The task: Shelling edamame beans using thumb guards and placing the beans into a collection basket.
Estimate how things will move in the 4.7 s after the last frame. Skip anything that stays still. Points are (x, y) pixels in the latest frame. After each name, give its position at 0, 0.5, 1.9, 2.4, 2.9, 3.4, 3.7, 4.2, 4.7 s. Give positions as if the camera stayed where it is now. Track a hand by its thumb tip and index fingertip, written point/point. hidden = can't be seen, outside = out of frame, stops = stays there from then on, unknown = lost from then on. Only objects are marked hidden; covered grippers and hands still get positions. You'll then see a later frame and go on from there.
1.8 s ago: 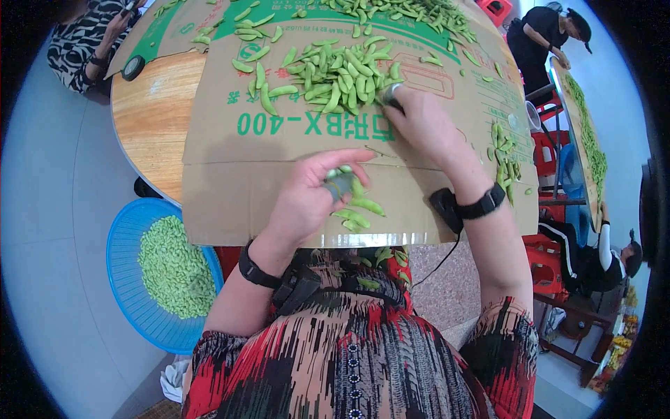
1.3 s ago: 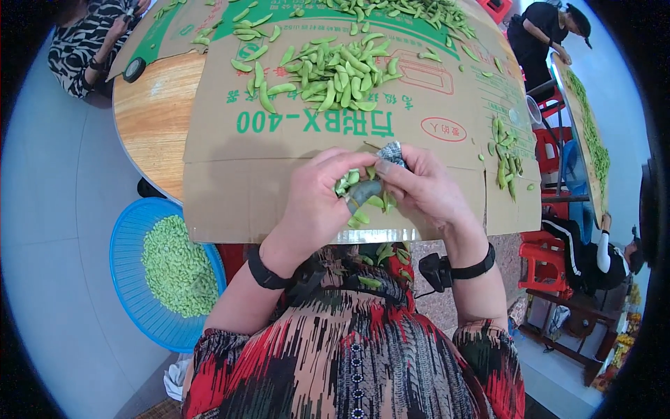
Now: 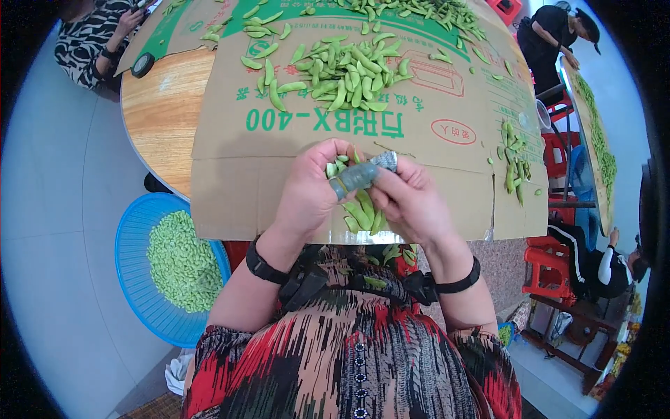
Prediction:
small black-handled knife: hidden (389, 117) hidden (397, 182) (398, 181) (398, 179) (411, 155) (395, 122) (381, 96)
pile of edamame pods: (349, 72) (349, 72) (349, 72) (349, 72) (349, 72) (349, 72) (349, 72) (349, 72) (332, 95)
handful of shelled beans: (335, 168) (351, 181) (334, 167) (337, 169) (341, 170) (341, 164) (339, 161) hidden hidden
edamame pod: hidden (370, 109) (368, 171) (367, 159) (370, 176) (362, 165) (375, 149) hidden hidden
left hand: (358, 172)/(363, 158) (368, 188)/(385, 178) (359, 171)/(362, 157) (363, 175)/(366, 165) (363, 177)/(368, 170) (358, 171)/(368, 160) (355, 167)/(363, 157) (161, 239)/(163, 230) (289, 222)/(293, 203)
right hand: (379, 168)/(367, 171) (382, 122)/(397, 119) (378, 177)/(375, 192) (378, 180)/(378, 184) (383, 176)/(378, 184) (382, 176)/(384, 182) (393, 156)/(390, 163) (395, 151)/(389, 137) (367, 101)/(365, 91)

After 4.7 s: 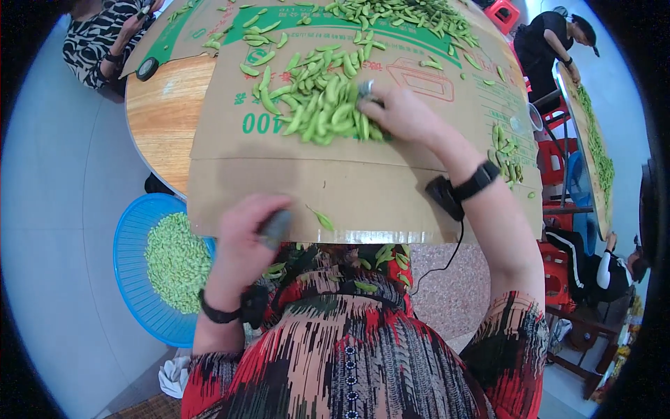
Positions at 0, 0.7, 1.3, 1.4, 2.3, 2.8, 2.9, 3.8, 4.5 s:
small black-handled knife: (376, 103) (410, 179) (403, 211) (399, 207) (404, 210) (408, 204) (408, 202) (414, 192) (434, 185)
edamame pod: hidden (389, 156) (384, 183) (384, 180) (388, 193) (393, 181) (391, 180) hidden hidden
edamame pod: hidden hidden hidden hidden hidden hidden hidden (384, 194) (401, 190)
left hand: (282, 219)/(286, 201) (364, 203)/(366, 185) (375, 178)/(380, 170) (377, 180)/(380, 171) (371, 175)/(386, 169) (388, 178)/(393, 161) (384, 174)/(392, 159) (387, 199)/(384, 180) (391, 197)/(392, 188)
right hand: (362, 106)/(360, 97) (396, 173)/(402, 168) (402, 194)/(388, 205) (399, 196)/(388, 206) (400, 190)/(380, 183) (403, 178)/(397, 184) (401, 177)/(396, 182) (398, 185)/(400, 182) (413, 174)/(415, 176)

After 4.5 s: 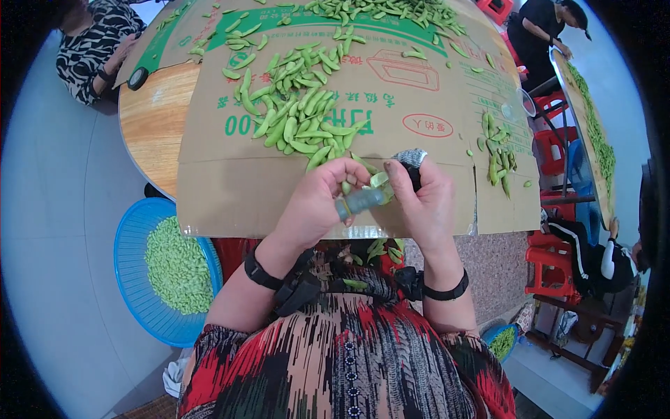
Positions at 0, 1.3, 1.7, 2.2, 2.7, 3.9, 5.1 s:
small black-handled knife: (414, 176) (371, 217) (373, 213) (373, 197) (391, 216) (371, 211) (365, 184)
edamame pod: hidden (339, 182) (350, 191) (357, 166) (365, 186) hidden hidden
edamame pod: hidden hidden hidden hidden hidden (336, 175) (305, 174)
left hand: (369, 191)/(370, 182) (338, 181)/(343, 174) (348, 183)/(360, 182) (351, 179)/(354, 155) (347, 184)/(361, 160) (328, 174)/(321, 166) (296, 176)/(301, 160)
right hand: (390, 166)/(393, 168) (366, 188)/(356, 210) (366, 184)/(345, 188) (371, 174)/(358, 181) (380, 162)/(373, 168) (363, 186)/(348, 197) (341, 187)/(342, 197)

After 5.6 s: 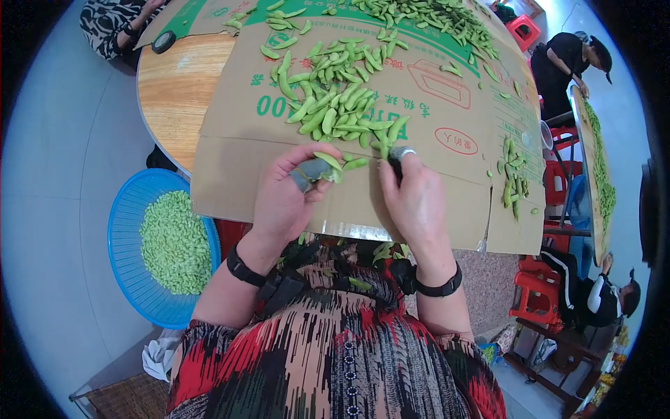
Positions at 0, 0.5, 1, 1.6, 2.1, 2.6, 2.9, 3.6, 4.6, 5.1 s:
small black-handled knife: (396, 170) (419, 193) (394, 214) (406, 215) (409, 214) (412, 213) (414, 213) (430, 171) (391, 210) (388, 215)
handful of shelled beans: hidden (342, 188) (344, 175) hidden hidden (368, 168) hidden hidden (328, 162) (324, 162)
edamame pod: (383, 146) (393, 168) (362, 227) stops
edamame pod: hidden hidden (374, 174) (386, 177) (387, 142) (394, 166) (389, 191) (390, 178) hidden hidden
edamame pod: hidden hidden hidden hidden hidden hidden hidden hidden (364, 172) (363, 189)
left hand: (323, 166)/(336, 154) (371, 201)/(375, 184) (370, 180)/(371, 169) (380, 167)/(384, 166) (384, 150)/(391, 130) (394, 173)/(391, 123) (388, 181)/(410, 156) (363, 163)/(367, 150) (352, 172)/(350, 157) (349, 178)/(360, 164)
right hand: (384, 165)/(400, 170) (397, 186)/(392, 191) (393, 193)/(378, 201) (398, 185)/(386, 191) (397, 152)/(392, 162) (407, 151)/(403, 157) (411, 158)/(404, 157) (413, 170)/(407, 166) (387, 181)/(372, 191) (380, 186)/(369, 193)

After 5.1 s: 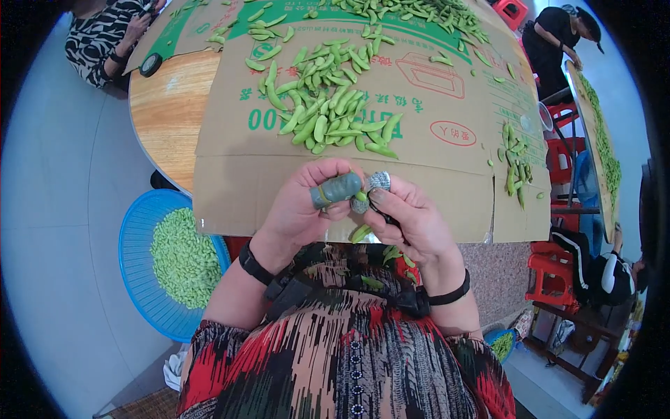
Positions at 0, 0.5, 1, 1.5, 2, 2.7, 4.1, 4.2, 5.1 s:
small black-handled knife: (387, 218) (380, 193) (374, 171) (380, 217) (390, 198) (400, 176) (424, 177) (425, 177) (393, 203)
handful of shelled beans: (319, 171) (315, 171) (299, 183) (311, 171) (328, 178) (345, 163) (338, 168) (330, 165) (326, 166)
edamame pod: (360, 195) (344, 168) hidden hidden hidden hidden hidden hidden hidden
edamame pod: hidden hidden (339, 159) (350, 181) (358, 175) (366, 156) (402, 246) (394, 299) hidden
left hand: (345, 185)/(354, 169) (340, 179)/(341, 165) (328, 196)/(337, 177) (340, 179)/(333, 159) (354, 176)/(350, 166) (371, 171)/(377, 150) (364, 176)/(371, 170) (348, 160)/(356, 153) (353, 169)/(353, 153)
right hand: (377, 190)/(366, 198) (367, 177)/(354, 182) (354, 169)/(358, 167) (375, 190)/(359, 203) (372, 192)/(359, 203) (384, 171)/(381, 182) (407, 194)/(403, 197) (402, 184)/(403, 181) (388, 175)/(374, 189)

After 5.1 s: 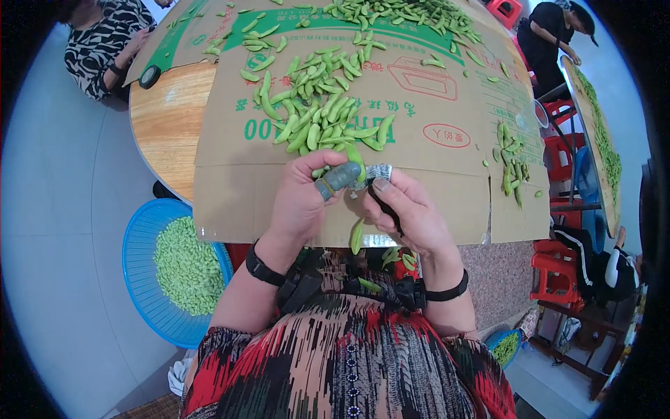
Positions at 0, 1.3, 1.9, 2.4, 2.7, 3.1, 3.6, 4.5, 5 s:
small black-handled knife: (385, 207) hidden (398, 217) (379, 211) (376, 208) (387, 217) hidden hidden (378, 179)
handful of shelled beans: (319, 173) hidden (325, 178) (317, 174) (316, 173) (318, 172) (319, 171) (244, 224) hidden
edamame pod: hidden hidden (362, 181) (355, 179) (354, 180) (363, 187) (360, 196) hidden hidden
edamame pod: hidden hidden hidden hidden hidden hidden hidden (369, 143) (335, 168)
left hand: (346, 176)/(345, 159) (320, 157)/(326, 138) (347, 183)/(353, 164) (346, 179)/(343, 165) (345, 173)/(342, 160) (355, 182)/(362, 174) (343, 175)/(351, 156) (234, 192)/(253, 184) (184, 231)/(175, 208)
right hand: (379, 180)/(366, 194) (359, 161)/(374, 159) (374, 188)/(370, 190) (372, 184)/(361, 199) (371, 181)/(360, 195) (373, 189)/(364, 199) (379, 181)/(375, 185) (377, 158)/(393, 161) (354, 183)/(352, 179)

